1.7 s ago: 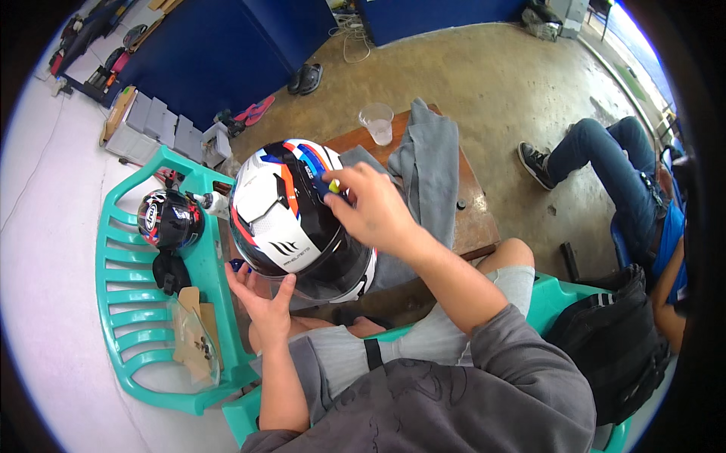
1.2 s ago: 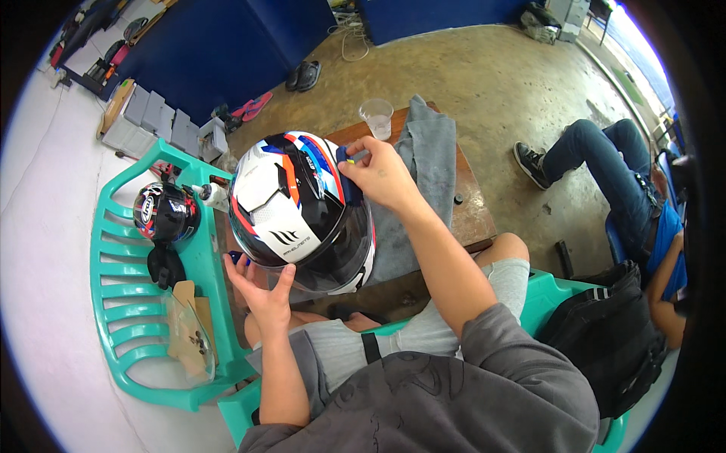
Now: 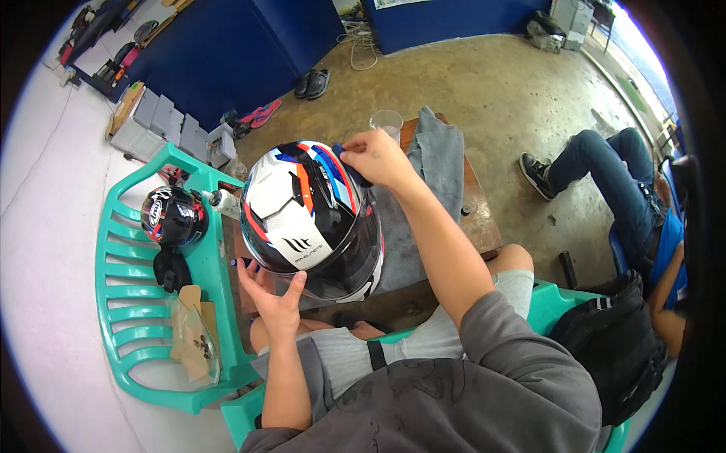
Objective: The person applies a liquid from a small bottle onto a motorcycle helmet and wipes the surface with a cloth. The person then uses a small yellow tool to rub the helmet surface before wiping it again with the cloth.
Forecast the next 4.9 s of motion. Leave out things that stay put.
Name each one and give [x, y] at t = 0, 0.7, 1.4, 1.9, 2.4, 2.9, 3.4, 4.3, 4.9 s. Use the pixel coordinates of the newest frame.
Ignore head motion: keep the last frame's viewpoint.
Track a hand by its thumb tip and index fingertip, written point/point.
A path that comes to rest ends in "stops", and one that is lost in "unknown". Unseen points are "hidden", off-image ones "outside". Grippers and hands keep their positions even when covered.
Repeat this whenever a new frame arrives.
blue and yellow applicator pad: [349, 162] [347, 158] [316, 164] [314, 144] [260, 181] [253, 209] [316, 132] [325, 137] [290, 167]
left hand: [302, 273]/[240, 259] [301, 271]/[240, 257] [304, 272]/[242, 259] [315, 271]/[248, 258] [326, 264]/[252, 253] [331, 262]/[256, 251] [333, 261]/[260, 251] [335, 260]/[260, 252] [329, 263]/[255, 256]
right hand: [343, 156]/[344, 147] [342, 157]/[341, 146] [323, 174]/[314, 160] [320, 154]/[314, 142] [274, 185]/[273, 180] [268, 227]/[268, 220] [305, 130]/[313, 121] [313, 132]/[321, 121] [294, 182]/[292, 163]

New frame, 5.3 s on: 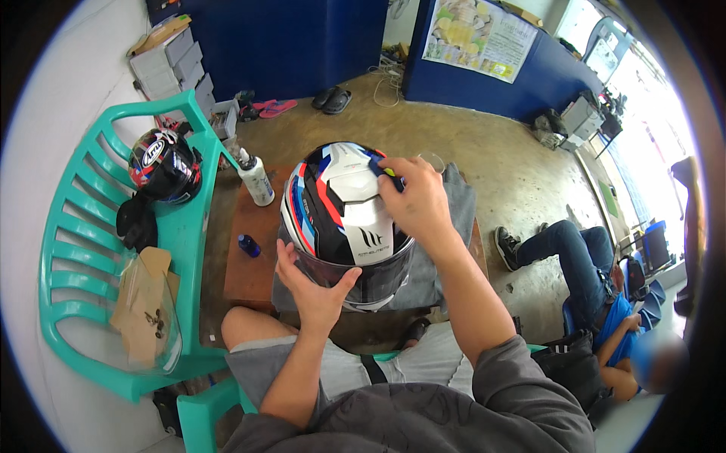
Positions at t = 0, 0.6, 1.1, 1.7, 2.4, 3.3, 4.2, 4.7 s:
blue and yellow applicator pad: [387, 172] [324, 161] [314, 187] [292, 183] [384, 253] [352, 243] [395, 169] [397, 169]
left hand: [358, 270]/[277, 242] [372, 270]/[285, 240] [376, 270]/[287, 240] [381, 268]/[290, 239] [364, 270]/[279, 242] [342, 269]/[265, 240] stops
right hand: [387, 180]/[384, 166] [332, 165]/[319, 163] [332, 190]/[316, 183] [301, 184]/[295, 185] [401, 263]/[384, 262] [357, 270]/[349, 248] [396, 170]/[393, 161] [398, 172]/[395, 161]

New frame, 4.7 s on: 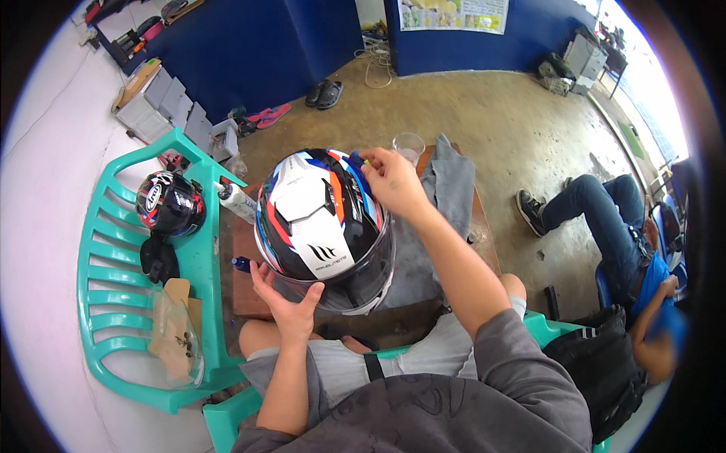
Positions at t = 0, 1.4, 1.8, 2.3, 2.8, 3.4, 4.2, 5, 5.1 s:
blue and yellow applicator pad: [360, 165] [307, 161] [339, 165] [377, 170] [378, 174] [381, 180] [376, 189] [366, 234] [368, 238]
left hand: [323, 284]/[252, 262] [338, 276]/[261, 261] [338, 278]/[261, 258] [333, 278]/[258, 260] [336, 286]/[262, 252] [327, 277]/[255, 260] stops
right hand: [360, 168]/[357, 156] [311, 158]/[318, 153] [258, 225]/[263, 220] [372, 164]/[374, 158] [262, 248]/[265, 237] [377, 179]/[382, 172] [374, 198]/[381, 188] [386, 244]/[375, 237] [392, 247]/[375, 241]

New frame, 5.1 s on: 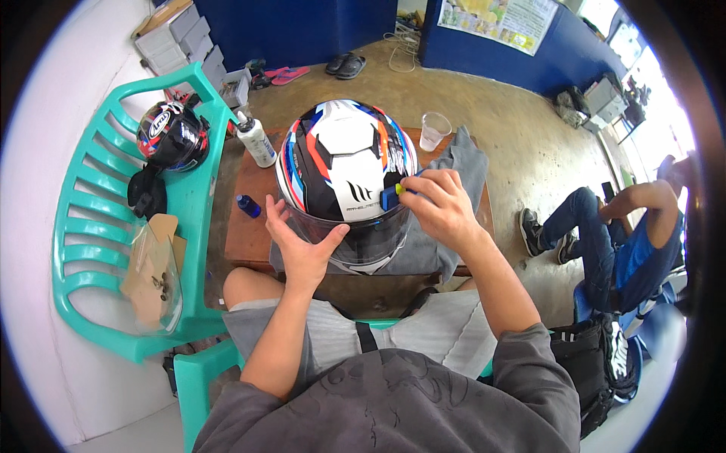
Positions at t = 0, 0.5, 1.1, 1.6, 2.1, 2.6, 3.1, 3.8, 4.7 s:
blue and yellow applicator pad: [395, 194] [356, 177] [319, 194] [295, 171] [285, 141] [284, 140] [329, 134] [391, 129] [439, 214]
left hand: [346, 227]/[268, 198] [355, 227]/[273, 199] [361, 241]/[280, 205] [359, 240]/[283, 207] [365, 241]/[285, 210] [365, 241]/[289, 208] [365, 242]/[284, 210] [357, 242]/[283, 210] [326, 240]/[268, 208]
right hand: [414, 209]/[403, 197] [377, 198]/[356, 182] [344, 216]/[325, 198] [320, 179]/[307, 163] [321, 146]/[323, 136] [313, 143]/[319, 135] [293, 169]/[293, 156] [396, 116]/[401, 111] [472, 199]/[474, 199]

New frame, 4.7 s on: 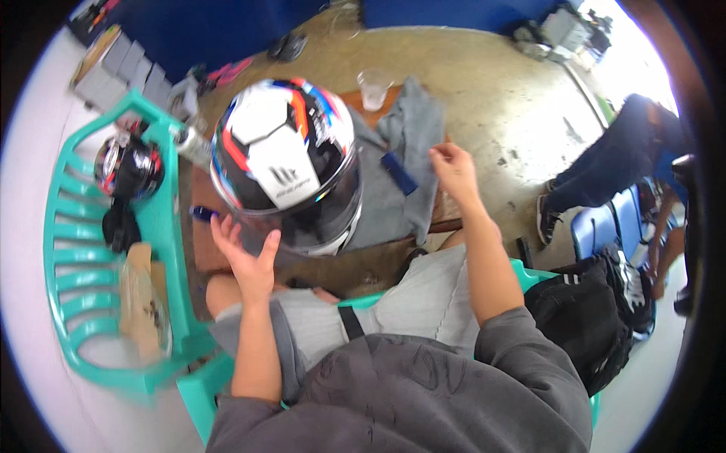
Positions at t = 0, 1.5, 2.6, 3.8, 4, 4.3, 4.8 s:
folded grey microfiber cloth: [231, 334] [302, 313] [492, 107] [656, 146] [604, 105] [531, 82] [602, 114]
left hand: [278, 231]/[217, 213] [289, 323]/[267, 297] [368, 292]/[359, 277] [368, 292]/[357, 280] stops
right hand: [434, 150]/[437, 150] [333, 330]/[325, 306] [508, 73]/[509, 63] [633, 72]/[626, 41] [593, 51]/[561, 24] [516, 65]/[516, 58] [584, 57]/[557, 37]

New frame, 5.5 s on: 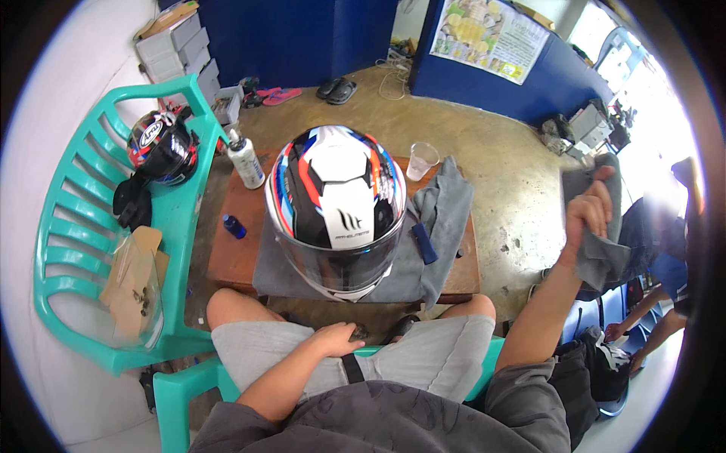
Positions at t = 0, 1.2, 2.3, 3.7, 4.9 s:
folded grey microfiber cloth: [597, 221] [398, 338] [617, 274] [551, 223] [608, 265]
right hand: [606, 188]/[601, 161] [369, 294]/[359, 287] [600, 235]/[605, 213] [533, 210]/[533, 203] [618, 242]/[628, 214]

